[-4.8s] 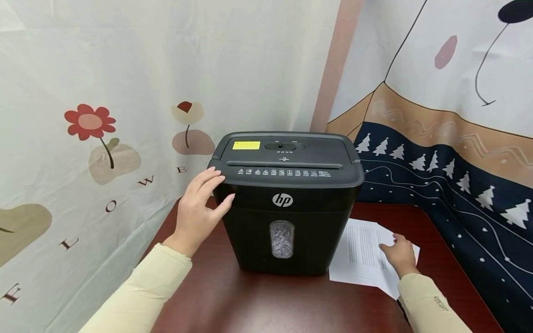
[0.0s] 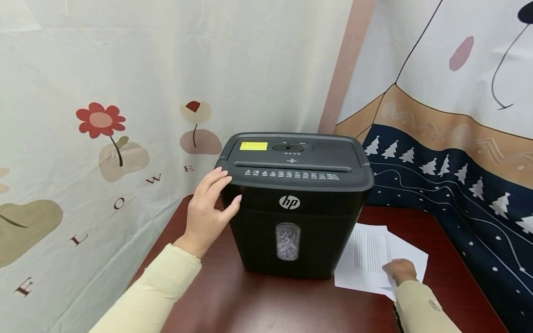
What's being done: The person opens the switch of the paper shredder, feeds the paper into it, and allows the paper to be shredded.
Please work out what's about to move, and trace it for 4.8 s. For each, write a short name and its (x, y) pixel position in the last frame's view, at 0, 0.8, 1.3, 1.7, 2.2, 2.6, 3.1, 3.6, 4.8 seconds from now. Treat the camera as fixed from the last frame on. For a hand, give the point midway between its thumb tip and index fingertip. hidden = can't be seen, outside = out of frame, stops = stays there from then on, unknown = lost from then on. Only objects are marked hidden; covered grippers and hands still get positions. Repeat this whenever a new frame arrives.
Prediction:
printed sheet of paper: (367, 254) (373, 249) (379, 245) (385, 238) (397, 233) (408, 229) (419, 219) (433, 208) hidden
right hand: (385, 269) (390, 265) (397, 258) (406, 249) (419, 244) (438, 238) (451, 229) (473, 218) unknown

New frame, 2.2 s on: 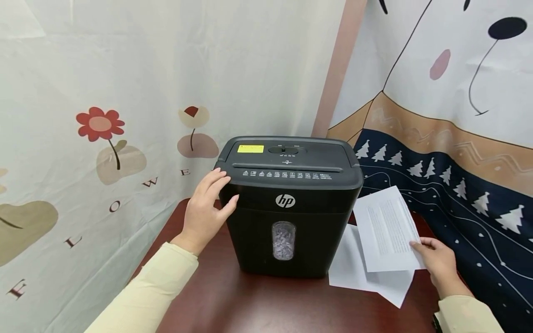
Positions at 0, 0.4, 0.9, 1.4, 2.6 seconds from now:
printed sheet of paper: (387, 231) (397, 227) (407, 217) (419, 206) hidden
right hand: (408, 242) (424, 235) (436, 226) (455, 214) unknown

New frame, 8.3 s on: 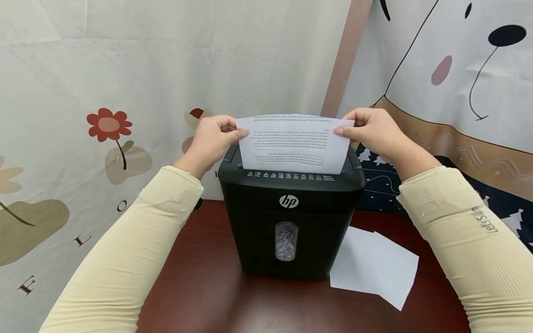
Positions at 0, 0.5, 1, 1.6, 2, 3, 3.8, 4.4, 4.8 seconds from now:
printed sheet of paper: (294, 144) (294, 144) (292, 145) (293, 146) (293, 150) (289, 164) hidden hidden hidden
left hand: (238, 134) (238, 135) (237, 138) (238, 136) (239, 142) (238, 158) (239, 166) (234, 177) (234, 182)
right hand: (330, 132) (330, 131) (328, 132) (329, 135) (329, 141) (324, 166) (339, 161) (368, 159) (379, 169)

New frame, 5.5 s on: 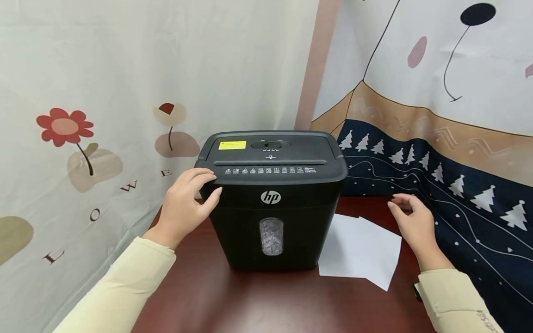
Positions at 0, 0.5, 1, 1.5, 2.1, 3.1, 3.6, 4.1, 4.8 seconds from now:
blank sheet of paper: (373, 252) (373, 252) (373, 252) (373, 252) (374, 250) hidden hidden hidden (385, 241)
right hand: (387, 199) (401, 232) (400, 247) (394, 257) (389, 264) unknown

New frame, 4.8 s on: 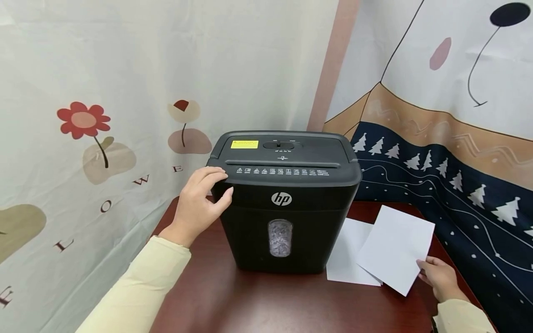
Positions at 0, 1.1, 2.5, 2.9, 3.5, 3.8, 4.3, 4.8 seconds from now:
blank sheet of paper: (396, 249) (408, 223) hidden hidden hidden (398, 143) (369, 137) (334, 126)
left hand: (220, 184) (221, 184) (220, 178) (225, 172) (257, 152) (277, 143) (289, 137) (276, 124)
right hand: (415, 261) (427, 234) unknown

